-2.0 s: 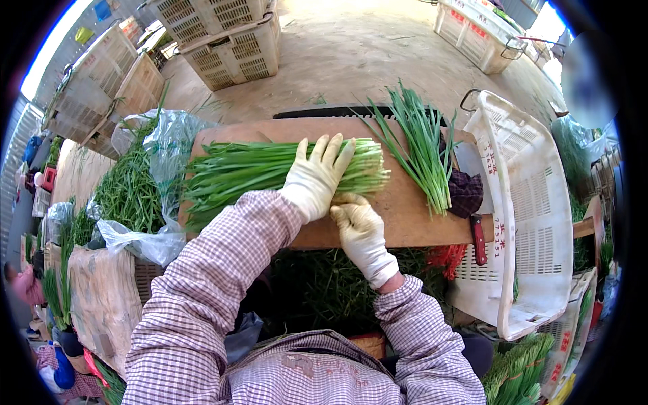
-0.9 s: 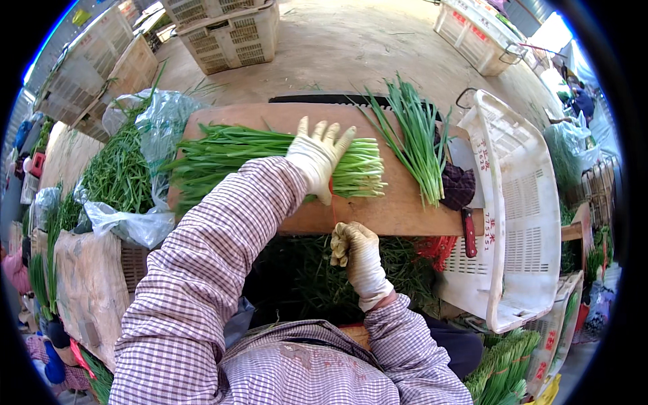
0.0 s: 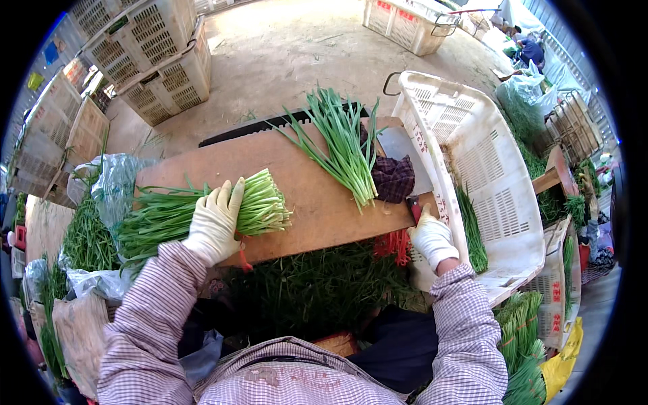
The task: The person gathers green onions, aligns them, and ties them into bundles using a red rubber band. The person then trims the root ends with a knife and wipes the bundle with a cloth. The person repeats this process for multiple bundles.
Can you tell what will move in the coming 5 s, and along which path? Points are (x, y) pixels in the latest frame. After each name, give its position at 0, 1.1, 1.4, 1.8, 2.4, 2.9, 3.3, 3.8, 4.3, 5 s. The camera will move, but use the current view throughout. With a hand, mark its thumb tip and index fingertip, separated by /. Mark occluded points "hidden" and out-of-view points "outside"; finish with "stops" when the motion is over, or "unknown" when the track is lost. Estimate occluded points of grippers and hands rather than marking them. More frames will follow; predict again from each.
large bundle of green onions: (202, 213) (197, 231) (201, 234) (202, 233) (202, 233) (198, 233) (202, 228) (202, 227) (201, 231) (197, 232)
red-handled cleaver: (403, 172) (432, 160) (327, 238) (313, 245) (298, 231) (301, 207) (426, 180) (418, 151) (405, 173) (405, 173)
dark purple checked cloth: (393, 178) (393, 178) (393, 178) (393, 178) (393, 178) (393, 178) (393, 178) (393, 178) (381, 183) (286, 175)
red band: (244, 257) (234, 273) hidden hidden hidden hidden (236, 236) (232, 236) (232, 239) (238, 238)
left hand: (239, 242)/(240, 179) (268, 259)/(255, 188) (276, 261)/(261, 194) (280, 253)/(264, 198) (285, 249)/(265, 202) (278, 257)/(262, 187) (237, 257)/(231, 192) stops
right hand: (413, 229)/(432, 205) (424, 199)/(418, 214) (336, 274)/(337, 278) (324, 280)/(326, 284) (303, 250)/(304, 265) (317, 229)/(314, 233) (420, 190)/(428, 192) (424, 173)/(427, 173) (399, 189)/(393, 176) (331, 149)/(318, 139)

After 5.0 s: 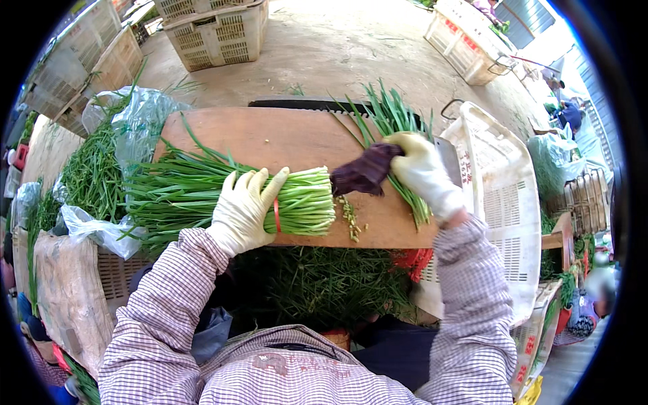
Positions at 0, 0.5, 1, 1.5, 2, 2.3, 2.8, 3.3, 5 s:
large bundle of green onions: (233, 197) (223, 178) (216, 380) (235, 364) (238, 367) (251, 371) (255, 364) (262, 376) (235, 356)
dark purple checked cloth: (364, 170) (326, 243) (309, 388) (328, 380) (297, 395) (312, 348) (344, 402) outside (356, 370)
red band: (277, 216) (244, 182) (217, 383) (226, 356) (236, 360) (253, 373) (253, 370) (266, 383) (209, 364)
left hand: (271, 232)/(285, 167) (245, 206)/(251, 128) (208, 404)/(235, 343) (245, 332)/(281, 315) (235, 336)/(279, 322) (233, 338)/(283, 326) (256, 315)/(295, 322) (273, 337)/(297, 333) (234, 321)/(270, 320)
right hand: (400, 156)/(390, 141) (346, 242)/(343, 234) (309, 323)/(281, 296) (330, 286)/(328, 265) (313, 334)/(322, 300) (318, 305)/(330, 286) (345, 339)/(357, 325) (338, 354)/(352, 331) (335, 315)/(332, 303)

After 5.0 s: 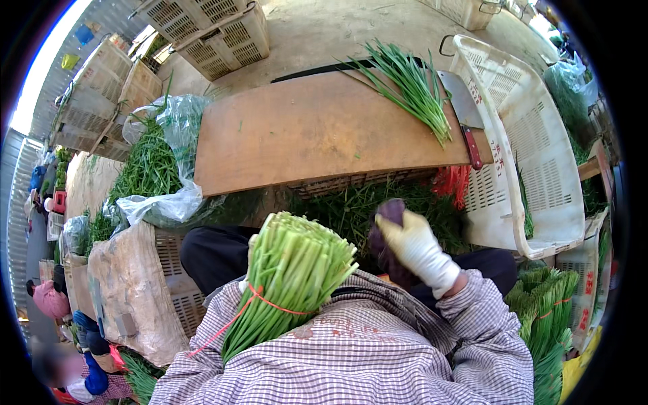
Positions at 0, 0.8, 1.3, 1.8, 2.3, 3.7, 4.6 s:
large bundle of green onions: (283, 283) (302, 285) (301, 284) (281, 266) (300, 274) (299, 277) (314, 288)
dark purple checked cloth: (388, 233) (364, 226) (380, 173) (341, 203) (390, 206) (380, 259) (404, 210)
red band: (258, 295) (278, 301) (281, 297) (307, 277) (300, 298) (289, 308) (304, 315)
left hand: (280, 244)/(315, 242) (275, 244)/(313, 240) (269, 237)/(311, 230) (292, 238)/(290, 203) (288, 208)/(329, 213) (249, 239)/(296, 231) (282, 250)/(317, 241)
right hand: (371, 217)/(369, 212) (364, 223)/(364, 211) (350, 199)/(345, 190) (340, 175)/(318, 190) (355, 224)/(353, 197) (375, 241)/(378, 229) (382, 230)/(380, 214)

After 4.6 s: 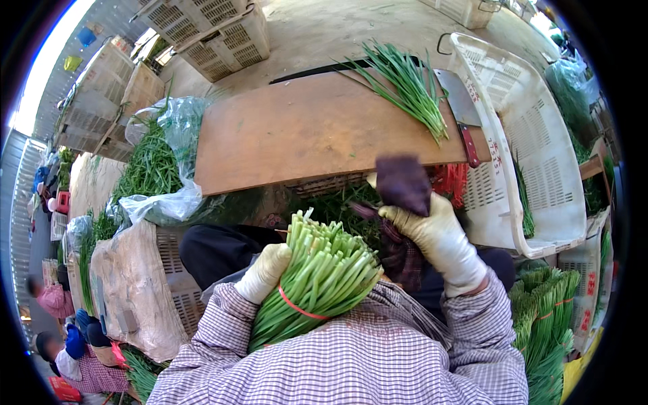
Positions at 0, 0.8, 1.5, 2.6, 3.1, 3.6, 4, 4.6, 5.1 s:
large bundle of green onions: (309, 283) (323, 286) (322, 297) (264, 266) (264, 268) (266, 269) (272, 274) (276, 288) (226, 245)
dark purple checked cloth: (402, 208) (389, 209) (336, 216) (376, 137) (382, 142) stops
red band: (299, 310) (312, 304) (325, 300) (270, 271) (269, 270) (269, 276) (277, 277) (271, 305) (233, 257)
left hand: (277, 243)/(315, 237) (315, 255)/(330, 257) (335, 255)/(343, 260) (229, 213)/(273, 201) (232, 214)/(272, 200) (228, 218)/(266, 206) (244, 223)/(284, 222) (260, 269)/(302, 244) (198, 218)/(254, 166)
right hand: (378, 227)/(377, 211) (373, 217)/(377, 209) (333, 210)/(348, 205) (360, 121)/(381, 94) (311, 248)/(299, 227) (303, 254)/(314, 245) (325, 246)/(321, 249) (325, 241)/(308, 179) (389, 214)/(362, 191)

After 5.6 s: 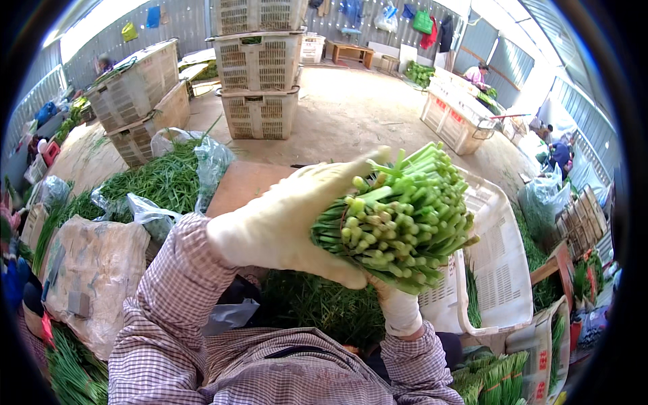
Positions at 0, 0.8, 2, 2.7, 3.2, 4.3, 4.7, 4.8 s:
large bundle of green onions: (395, 218) (297, 186) (319, 148) (326, 218) (286, 232) (267, 218) stops
red band: (285, 263) (295, 246) (286, 215) (327, 258) (291, 260) (271, 217) stops
left hand: (363, 263)/(372, 155) (288, 204)/(310, 204) (307, 175)/(305, 161) (262, 226)/(290, 236) (255, 228)/(299, 224) (248, 205)/(273, 209) stops
right hand: (367, 259)/(387, 222) (362, 204)/(338, 196) (341, 172)/(328, 168) (360, 209)/(336, 206) (320, 216)/(313, 226) (307, 323)/(313, 321) (300, 262)/(305, 261) (312, 289)/(311, 283)

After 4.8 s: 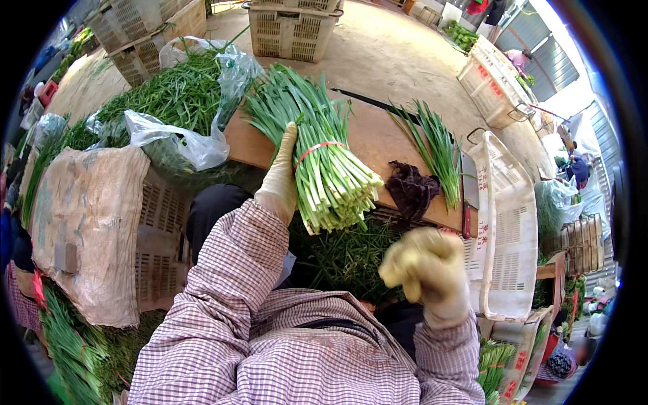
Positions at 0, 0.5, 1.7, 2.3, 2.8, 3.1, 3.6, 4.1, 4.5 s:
large bundle of green onions: (316, 150) (318, 152) (311, 154) (309, 154) (303, 155) (309, 156) (306, 156) (321, 153) (318, 155)
red band: (319, 146) (322, 152) (318, 156) (314, 159) (315, 162) (317, 162) (322, 175) (336, 172) (326, 174)
left hand: (294, 127)/(318, 136) (298, 131)/(317, 140) (302, 136)/(312, 144) (294, 137)/(308, 147) (297, 140)/(302, 148) (298, 140)/(306, 148) (311, 148)/(296, 151) (312, 163)/(325, 180) (333, 201)/(321, 179)
right hand: (398, 260)/(389, 248) (377, 288)/(378, 302) (340, 265)/(338, 270) (378, 270)/(368, 273) (341, 262)/(336, 270) (349, 216)/(344, 226) (374, 201)/(374, 193) (351, 189)/(346, 181) (337, 189)/(339, 184)

